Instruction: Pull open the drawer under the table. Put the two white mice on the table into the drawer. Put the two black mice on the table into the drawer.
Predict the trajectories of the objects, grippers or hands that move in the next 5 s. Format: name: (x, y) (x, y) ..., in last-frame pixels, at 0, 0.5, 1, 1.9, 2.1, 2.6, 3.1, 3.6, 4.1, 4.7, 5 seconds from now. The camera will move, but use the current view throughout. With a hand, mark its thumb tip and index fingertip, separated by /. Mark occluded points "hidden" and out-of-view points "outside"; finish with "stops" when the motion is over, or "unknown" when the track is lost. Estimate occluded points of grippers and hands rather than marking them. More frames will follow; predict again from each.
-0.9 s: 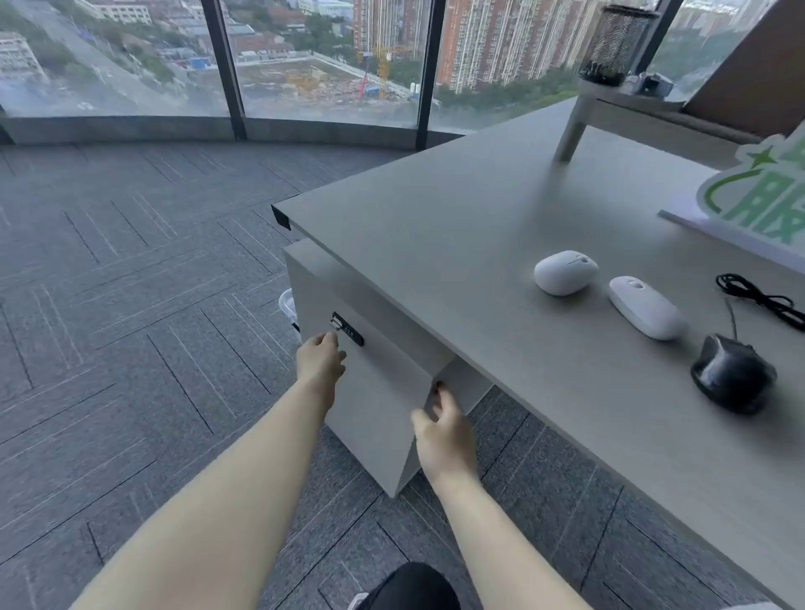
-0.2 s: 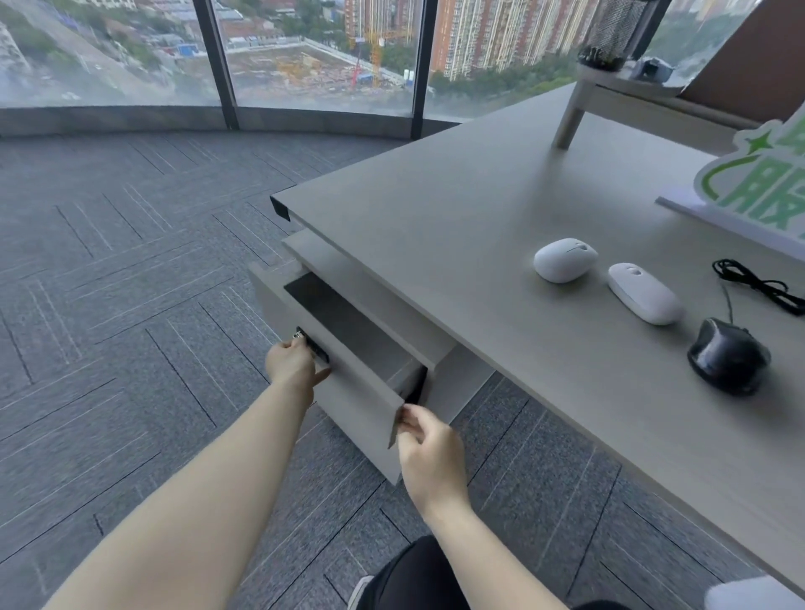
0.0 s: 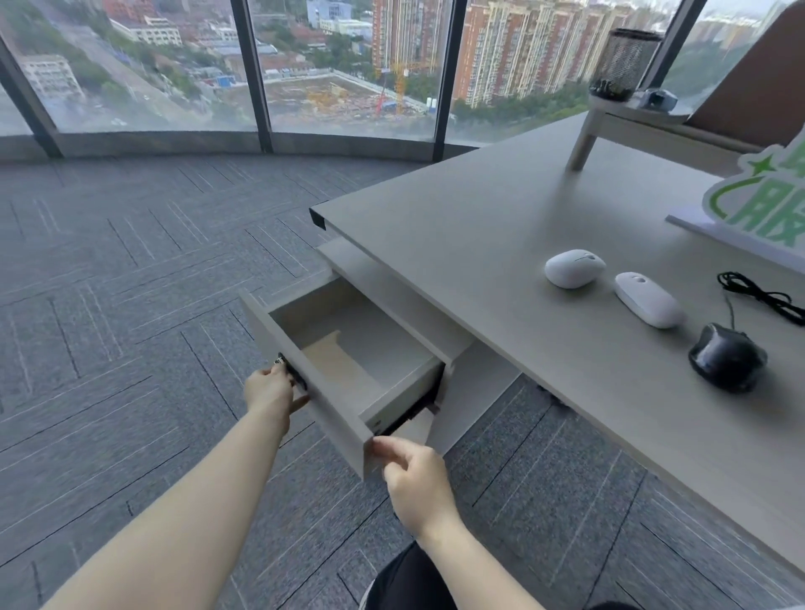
grey wooden drawer: (340, 367) (293, 412) (290, 392) stops
rounded white mouse: (574, 268) (574, 268) (574, 268) (571, 268) (502, 252) (286, 362) (302, 381) (311, 381) stops
slim white mouse: (648, 299) (648, 299) (648, 299) (631, 285) (597, 253) (352, 348) (344, 375) (353, 384) stops
black wired mouse: (727, 357) (727, 357) (727, 357) (727, 357) (727, 357) (727, 357) (727, 357) (727, 357) (745, 354) (743, 177) (438, 129)
long black wired mouse: hidden hidden hidden outside outside outside outside outside outside outside (620, 196)
left hand: (283, 367)/(289, 369) (168, 434)/(184, 432) (244, 339)/(253, 328) (582, 278)/(567, 251) (522, 265)/(498, 235) (297, 369)/(275, 350) (301, 364)/(284, 358) (553, 287)/(556, 268) (780, 376)/(741, 313) (758, 197)/(704, 134) (462, 152)/(409, 85)
right hand: (393, 468)/(367, 443) (287, 572)/(230, 580) (447, 381)/(423, 352) (627, 294)/(642, 258) (581, 265)/(602, 225) (347, 360)/(355, 332) (345, 370)/(347, 346) (648, 267)/(631, 245) outside outside (566, 216)/(603, 138)

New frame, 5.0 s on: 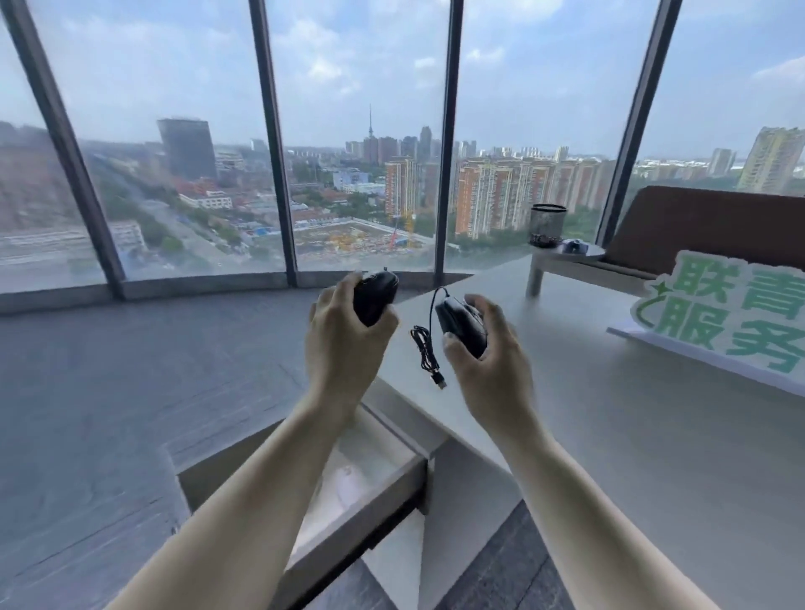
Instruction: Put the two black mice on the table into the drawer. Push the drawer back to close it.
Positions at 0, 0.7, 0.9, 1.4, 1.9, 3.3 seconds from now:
grey wooden drawer: (333, 491) (333, 491) (333, 491) (333, 491) (279, 504) (371, 430)
black wired mouse: (374, 296) (262, 483) (264, 524) (252, 553) (252, 553) hidden
long black wired mouse: (462, 326) (309, 486) (312, 505) (305, 520) (305, 520) hidden
left hand: (389, 305)/(363, 272) (272, 489)/(256, 468) (269, 535)/(257, 519) (244, 483)/(244, 474) (177, 575)/(186, 546) (378, 456)/(369, 431)
right hand: (449, 336)/(463, 295) (308, 492)/(314, 459) (306, 513)/(315, 489) (305, 492)/(295, 493) outside (411, 469)/(424, 467)

